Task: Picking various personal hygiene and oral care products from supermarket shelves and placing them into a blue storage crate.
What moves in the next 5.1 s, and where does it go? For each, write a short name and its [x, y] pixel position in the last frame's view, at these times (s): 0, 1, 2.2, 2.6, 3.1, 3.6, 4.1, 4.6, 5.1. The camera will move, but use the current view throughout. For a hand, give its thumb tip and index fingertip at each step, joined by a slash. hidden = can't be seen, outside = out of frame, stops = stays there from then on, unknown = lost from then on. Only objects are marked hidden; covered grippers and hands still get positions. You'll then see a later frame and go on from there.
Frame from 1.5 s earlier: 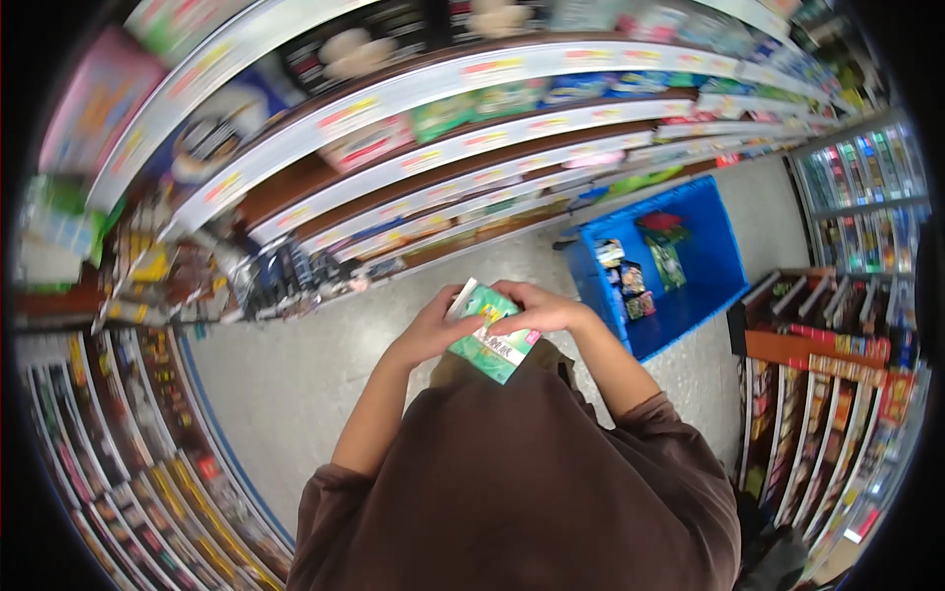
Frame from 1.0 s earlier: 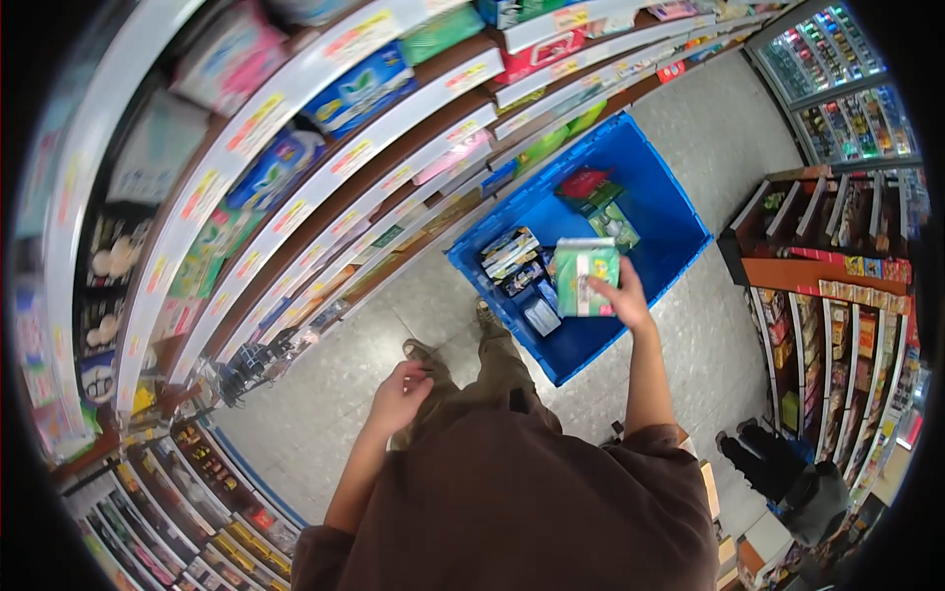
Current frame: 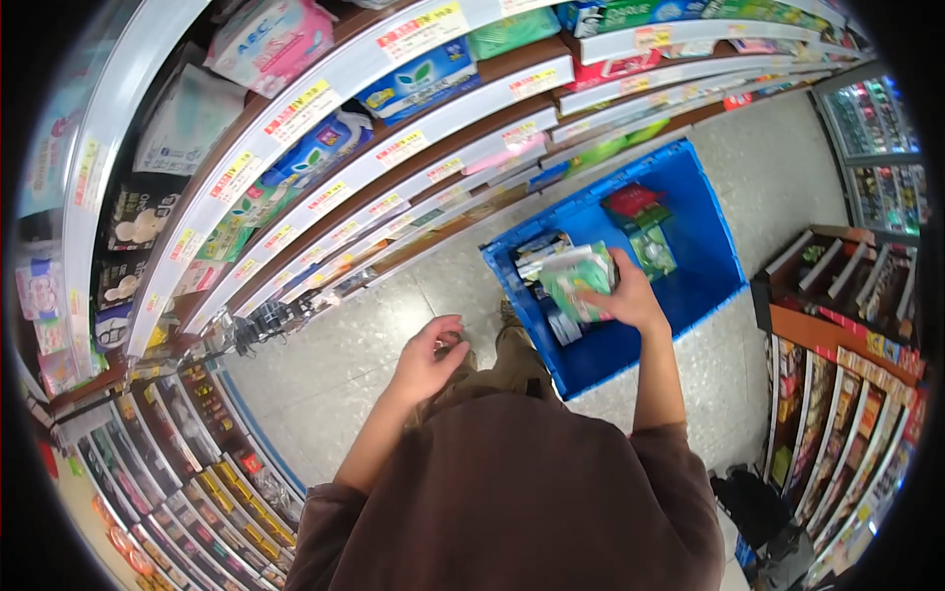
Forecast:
light green sanitary pad pack: [579, 281] [627, 280] [632, 287] stops
left hand: [466, 348]/[460, 319] [451, 397]/[443, 383] [480, 453]/[471, 431] [538, 430]/[532, 409] [710, 416]/[710, 394] [727, 361]/[725, 346] [797, 287]/[795, 273] [803, 260]/[792, 246] [795, 229]/[783, 223]
right hand: [584, 298]/[607, 253] [627, 290]/[646, 274] [542, 414]/[552, 409] [598, 428]/[605, 421] [724, 395]/[727, 392] [752, 362]/[752, 358] [806, 295]/[805, 295] [811, 235]/[810, 232] [802, 212]/[799, 205]

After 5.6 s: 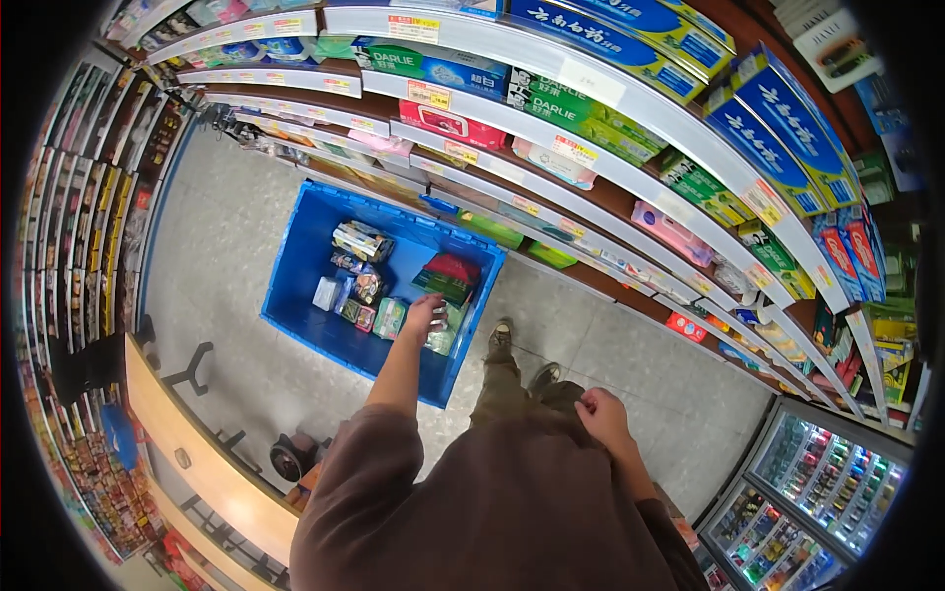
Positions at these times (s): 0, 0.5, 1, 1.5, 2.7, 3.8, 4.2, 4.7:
red flat pouch: [452, 269] [439, 270] [435, 271] [452, 280] [699, 347] [849, 377] [847, 369] [846, 366]
left hand: [440, 299]/[444, 296] [444, 275]/[442, 276] [430, 272]/[426, 277] [420, 290]/[424, 250] [663, 372]/[667, 350] [712, 396]/[713, 385] stops
right hand: [580, 405]/[588, 400] [590, 412]/[596, 409] [588, 401]/[595, 394] [558, 323]/[574, 281] [684, 385]/[682, 364] [848, 374]/[843, 371] [841, 351]/[853, 361] [831, 356]/[838, 366]

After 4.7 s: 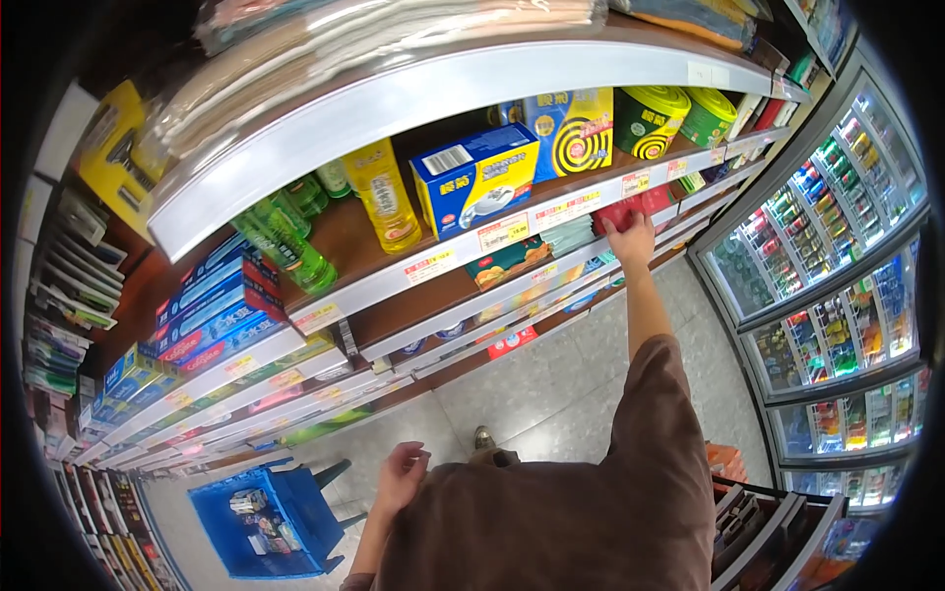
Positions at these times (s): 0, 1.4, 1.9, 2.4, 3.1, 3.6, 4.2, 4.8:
green and white flat pouch: [298, 486] [298, 486] [298, 486] [298, 486] [305, 488] [259, 493] [275, 464] [390, 423]
left hand: [427, 459]/[424, 447] [395, 482]/[384, 462] [293, 506]/[294, 508] [313, 498]/[320, 497] [316, 496]/[319, 503] [269, 494]/[271, 499] [263, 480]/[265, 483] [379, 444]/[384, 440]
right hand: [607, 223]/[636, 211] [442, 452]/[444, 447] [356, 497]/[357, 491] [374, 511]/[376, 505] [386, 520]/[387, 514] [345, 507]/[344, 499] [307, 482]/[306, 471] [423, 438]/[420, 434]

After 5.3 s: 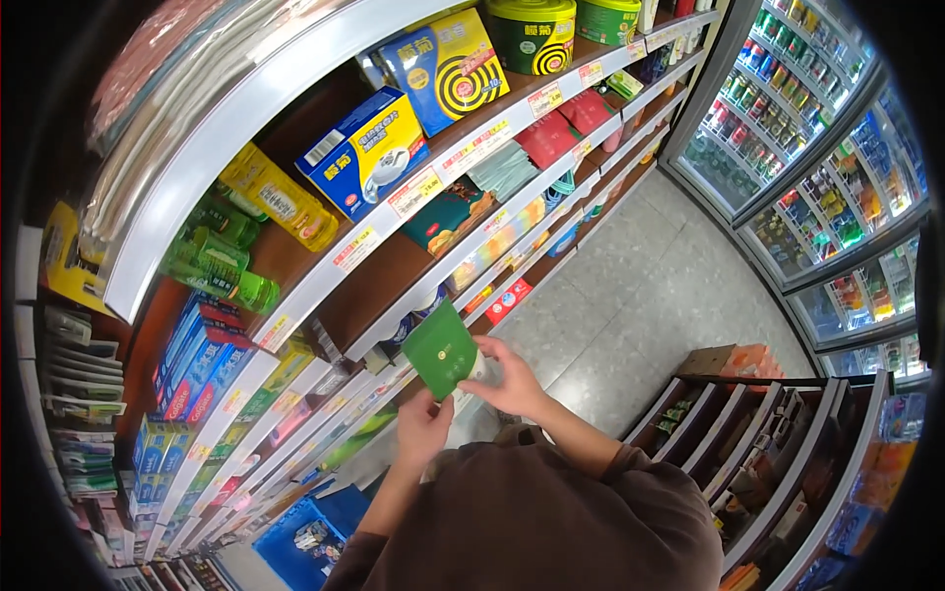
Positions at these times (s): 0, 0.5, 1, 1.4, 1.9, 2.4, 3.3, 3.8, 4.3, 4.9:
green and white flat pouch: [446, 355] [496, 226] [510, 169] [503, 176] hidden hidden hidden hidden hidden hidden
teal cartoon towel pouch: [322, 522] [322, 522] [322, 522] [322, 522] [322, 522] [322, 522] [319, 535] [277, 529] [374, 464] [444, 323]
left hand: [447, 397]/[450, 394] [437, 398]/[434, 386] [414, 445]/[409, 434] [408, 453]/[401, 443] [373, 497]/[369, 490] [352, 530]/[358, 529] [328, 532]/[332, 535] [278, 532]/[284, 533] [364, 494]/[373, 484] [445, 418]/[445, 405]
right hand: [473, 368]/[485, 337] [533, 234]/[533, 221] [516, 139]/[533, 128] [488, 165]/[503, 136] [441, 384]/[453, 388] [383, 545]/[386, 538] [375, 540]/[369, 530] [321, 518]/[307, 508] [417, 459]/[415, 454] [486, 332]/[487, 330]

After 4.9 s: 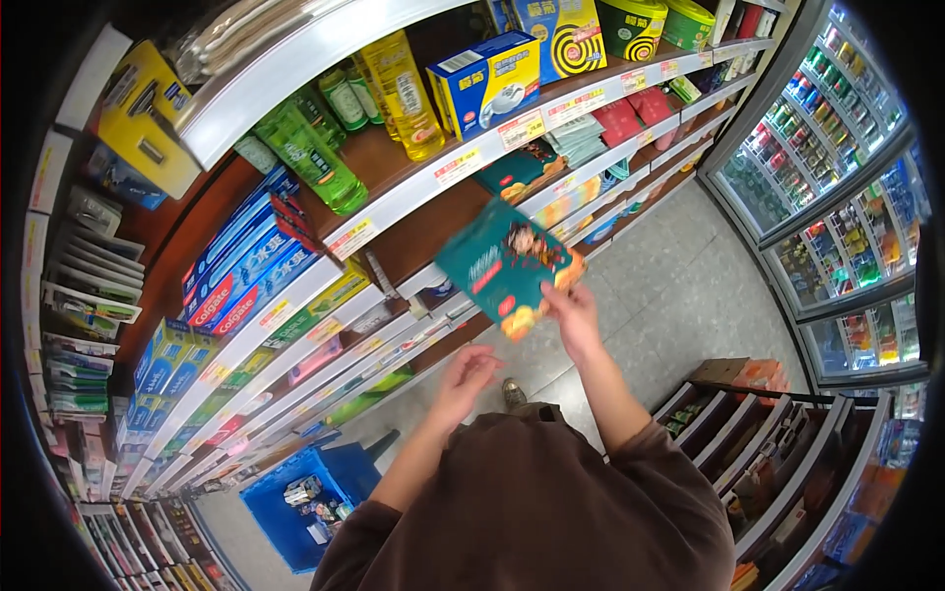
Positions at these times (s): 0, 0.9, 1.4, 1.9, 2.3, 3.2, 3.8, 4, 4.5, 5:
teal cartoon towel pouch: [509, 267] [529, 170] stops
yellow and green box: [329, 483] [329, 483] [329, 483] [329, 483] [329, 483] [324, 477] [286, 498] [311, 487] [411, 376] [473, 313]
left hand: [495, 364]/[496, 352] [440, 398]/[440, 389] [402, 434]/[401, 427] [353, 500]/[355, 502] [393, 496]/[396, 498] [354, 467]/[368, 471] [316, 494]/[326, 493] [336, 473]/[347, 476] [398, 391]/[404, 370] [460, 350]/[440, 317]
right hand: [548, 283]/[548, 282] [501, 190]/[505, 169] [504, 272]/[512, 273] [382, 486]/[390, 480] [394, 498]/[397, 494] [420, 500]/[423, 496] [342, 473]/[342, 451] [358, 450]/[358, 443] [470, 359]/[458, 356] [467, 346]/[524, 260]

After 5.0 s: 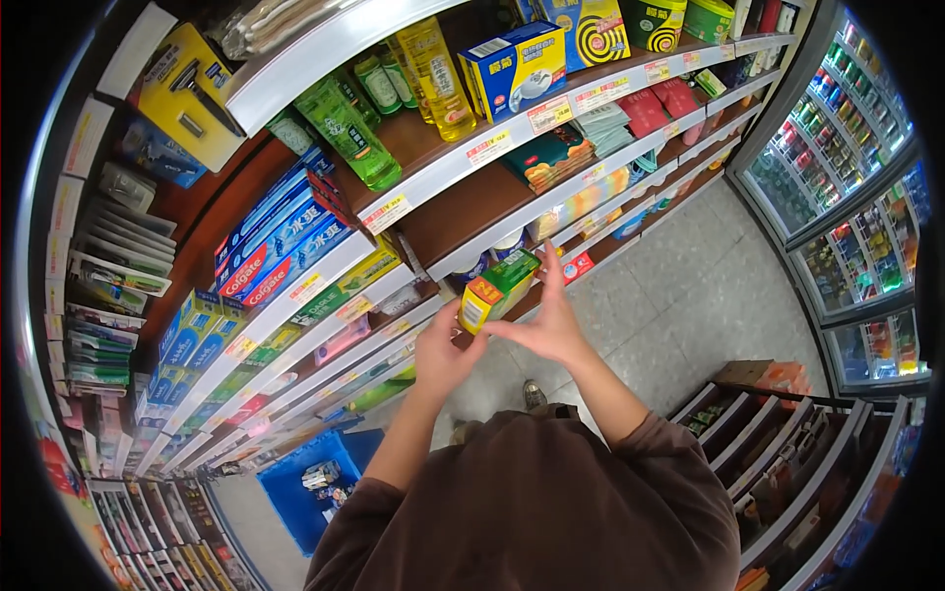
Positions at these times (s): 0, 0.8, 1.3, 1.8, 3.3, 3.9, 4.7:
yellow and green box: [499, 290] [498, 192] stops
green mosquito repellent blister pack: [393, 476] [393, 476] [393, 476] [393, 476] [353, 484] [357, 446] [500, 308]
left hand: [485, 331]/[467, 298] [437, 419]/[427, 406] [412, 446]/[404, 434] [364, 482]/[363, 483] [351, 488]/[346, 492] [350, 467]/[335, 433] [513, 376]/[516, 374]
right hand: [492, 325]/[550, 243] [479, 216]/[509, 169] [481, 251]/[524, 211] [402, 489]/[407, 478] [378, 489]/[377, 476] [385, 434]/[382, 431] [545, 329]/[531, 323]

